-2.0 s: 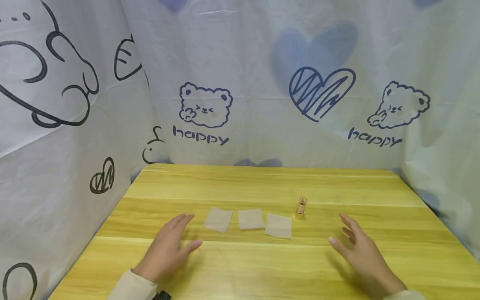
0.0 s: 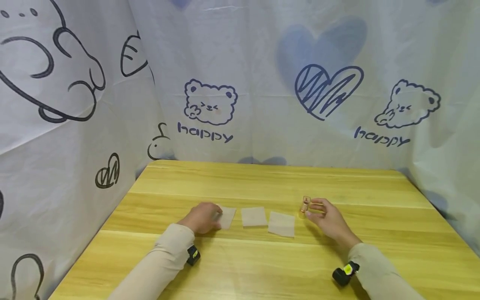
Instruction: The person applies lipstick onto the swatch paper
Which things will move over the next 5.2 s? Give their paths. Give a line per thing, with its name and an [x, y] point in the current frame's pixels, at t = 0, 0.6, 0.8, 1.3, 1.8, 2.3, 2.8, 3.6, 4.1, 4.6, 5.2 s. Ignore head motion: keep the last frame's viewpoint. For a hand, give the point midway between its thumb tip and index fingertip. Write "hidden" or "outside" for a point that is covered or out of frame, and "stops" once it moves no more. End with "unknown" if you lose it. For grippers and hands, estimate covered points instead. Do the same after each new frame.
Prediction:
red lipstick in a metal tube: [305, 206] [305, 207] [305, 207] [305, 207] [305, 205] [305, 204] [299, 204] [288, 212] [279, 216] [274, 218] [272, 218]
clear lipstick cap: [306, 202] [306, 202] [306, 202] [306, 202] [305, 200] [305, 198] [294, 199] [281, 209] [269, 215] [263, 217] [262, 218]
left hand: [221, 216] [221, 218] [221, 219] [221, 219] [222, 218] [231, 213] [243, 211] [256, 209] [263, 211] [263, 217] [263, 217]
right hand: [303, 202] [299, 203] [298, 203] [298, 205] [298, 204] [299, 203] [292, 203] [280, 209] [273, 212] [268, 213] [269, 215]

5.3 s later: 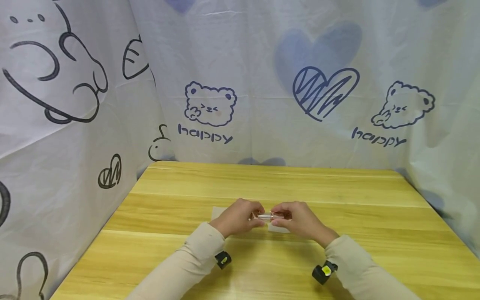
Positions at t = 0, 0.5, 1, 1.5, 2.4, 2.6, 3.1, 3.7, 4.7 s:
red lipstick in a metal tube: [271, 217] [271, 216] [279, 214] [285, 214] [286, 213] [286, 213] [285, 214] [284, 213] [277, 209]
clear lipstick cap: [261, 217] [261, 216] [258, 214] [255, 215] [252, 219] [248, 225] [247, 234] [247, 239] [248, 242]
left hand: [262, 216] [262, 215] [257, 211] [252, 214] [249, 222] [246, 226] [244, 231] [244, 234] [255, 217]
right hand: [267, 214] [268, 213] [276, 211] [281, 212] [280, 212] [280, 213] [280, 213] [280, 213] [274, 210]

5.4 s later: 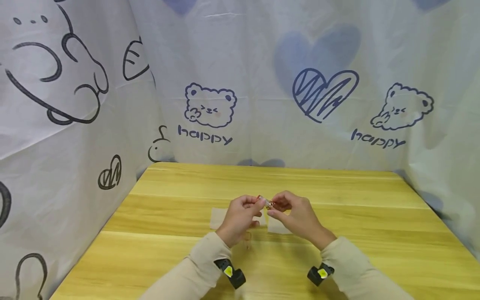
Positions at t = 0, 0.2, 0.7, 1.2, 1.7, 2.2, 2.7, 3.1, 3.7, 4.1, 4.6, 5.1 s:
red lipstick in a metal tube: [267, 203] [267, 203] [265, 202] [265, 200] [263, 198] [266, 198] [267, 196] [266, 197] [264, 196] [260, 198] [256, 197] [252, 199]
left hand: [261, 197] [259, 195] [258, 193] [258, 193] [259, 191] [261, 188] [260, 189] [259, 188] [251, 190] [238, 191] [227, 202] [219, 217]
right hand: [266, 205] [265, 205] [264, 204] [264, 202] [264, 197] [267, 193] [267, 193] [265, 194] [265, 194] [262, 195] [257, 196] [252, 199]

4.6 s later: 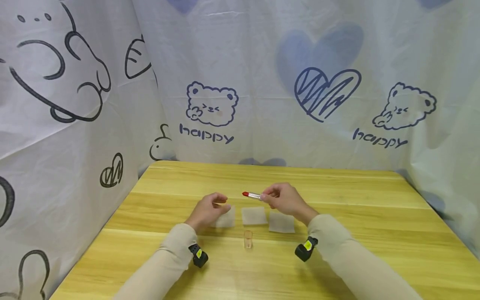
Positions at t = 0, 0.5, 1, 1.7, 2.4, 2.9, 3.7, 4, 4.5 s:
red lipstick in a metal tube: [257, 196] [253, 198] [246, 201] [239, 204] [236, 204] [235, 206] [236, 207] [235, 209] [233, 215]
left hand: [228, 200] [220, 215] stops
right hand: [258, 195] [253, 198] [247, 198] [240, 202] [235, 200] [235, 201] [234, 202] [234, 204] [234, 209]

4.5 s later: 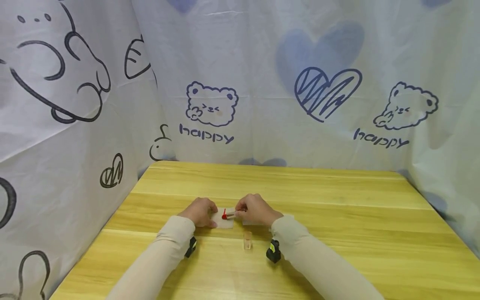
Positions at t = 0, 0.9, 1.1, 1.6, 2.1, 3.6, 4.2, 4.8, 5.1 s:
red lipstick in a metal tube: [233, 215] [233, 221] [233, 220] [238, 215] [248, 211] [264, 207] [264, 209] stops
left hand: [217, 215] [216, 215] [217, 215] [217, 215] [218, 214] [247, 216] stops
right hand: [234, 210] [235, 215] [235, 214] [239, 212] [249, 207] [264, 203] [264, 205] stops

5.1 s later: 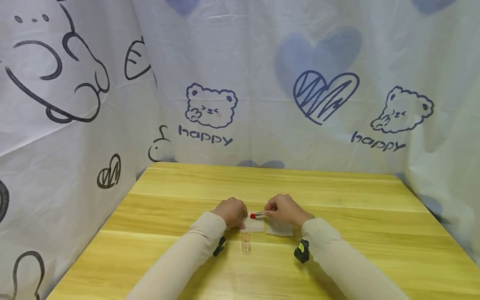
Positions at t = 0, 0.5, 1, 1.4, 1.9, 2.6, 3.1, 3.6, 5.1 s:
red lipstick in a metal tube: [262, 213] [262, 221] [263, 224] [263, 222] [270, 217] [283, 213] [288, 213] [288, 213] [289, 226]
left hand: [245, 218] [245, 218] [245, 218] [245, 217] [246, 215] [265, 217] [268, 221] stops
right hand: [262, 210] [262, 216] [263, 219] [265, 215] [270, 212] [282, 208] [287, 208] [287, 208] [288, 219]

